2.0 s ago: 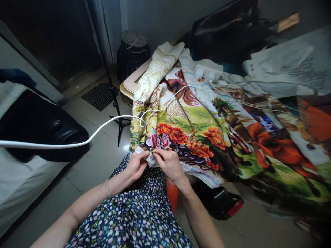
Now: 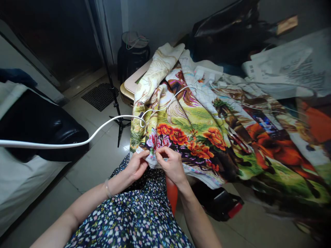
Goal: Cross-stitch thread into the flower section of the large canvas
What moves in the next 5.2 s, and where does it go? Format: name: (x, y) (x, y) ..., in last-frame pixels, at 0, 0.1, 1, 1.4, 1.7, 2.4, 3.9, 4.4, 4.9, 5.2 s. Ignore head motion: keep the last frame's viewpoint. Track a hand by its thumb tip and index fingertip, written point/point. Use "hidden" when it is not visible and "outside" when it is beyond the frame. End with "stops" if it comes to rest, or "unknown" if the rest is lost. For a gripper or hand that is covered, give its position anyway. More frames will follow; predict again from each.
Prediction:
needle with green thread: (155, 151) (155, 151) (152, 151) (148, 151) (137, 202) (152, 151) (151, 150) (151, 150) (152, 150) (148, 149)
right hand: (158, 153)/(156, 156) (158, 153)/(156, 156) (155, 151)/(152, 154) (150, 154)/(146, 155) (134, 213)/(134, 218) (156, 153)/(151, 153) (155, 152)/(150, 153) (154, 152)/(151, 153) (156, 152)/(150, 152) (151, 150)/(147, 150)

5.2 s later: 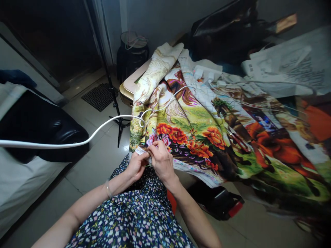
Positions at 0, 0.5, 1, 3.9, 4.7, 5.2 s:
large cross-stitch canvas with horses and flowers: (207, 124) (207, 124) (207, 125) (209, 124) (207, 122) (219, 121)
needle with green thread: (147, 149) (139, 198) (152, 151) hidden hidden (186, 155)
left hand: (151, 154)/(148, 150) (151, 152)/(148, 146) (150, 151)/(147, 145) (145, 166)/(138, 163) (155, 148)/(155, 148) (164, 137)/(160, 139)
right hand: (151, 149)/(147, 150) (133, 230)/(132, 235) (155, 153)/(150, 152) unknown

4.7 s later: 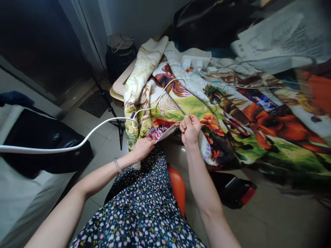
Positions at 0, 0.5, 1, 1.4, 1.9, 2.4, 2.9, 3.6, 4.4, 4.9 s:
large cross-stitch canvas with horses and flowers: (201, 112) (210, 110) stops
needle with green thread: hidden (182, 149) (160, 145) (159, 146) (159, 145) (160, 145) (159, 145) (159, 144) stops
left hand: (153, 146)/(153, 146) (159, 134)/(156, 137) (160, 133)/(158, 136) stops
right hand: (186, 116)/(187, 118) (191, 139)/(192, 138) (160, 146)/(159, 145) (160, 146)/(159, 146) (161, 144)/(159, 145) (161, 144)/(160, 145) (161, 144)/(159, 146) (162, 143)/(160, 146) stops

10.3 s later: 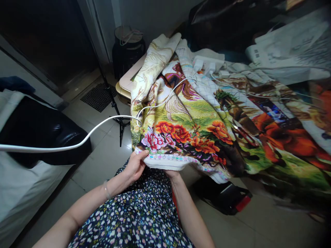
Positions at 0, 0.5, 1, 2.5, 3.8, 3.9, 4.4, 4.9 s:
left hand: (150, 150)/(149, 144) (149, 151)/(148, 143) (146, 149)/(144, 142) (144, 147)/(143, 143) (145, 147)/(145, 142) (145, 147)/(145, 142) (145, 148)/(145, 145) (143, 146)/(143, 141)

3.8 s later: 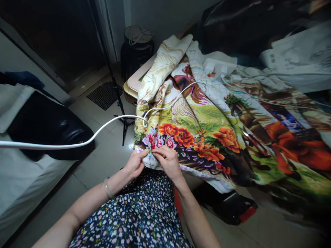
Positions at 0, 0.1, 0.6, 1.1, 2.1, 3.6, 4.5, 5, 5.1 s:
needle with green thread: (151, 150) (151, 150) (151, 148) (154, 151) (151, 150) (150, 150) (153, 142) (173, 141) (158, 149)
right hand: (154, 152)/(151, 153) (153, 152)/(150, 153) (156, 151)/(153, 152) (156, 154)/(154, 155) (154, 152)/(149, 152) (153, 150)/(149, 152) (157, 140)/(156, 143) (176, 136)/(176, 141) (160, 147)/(159, 150)

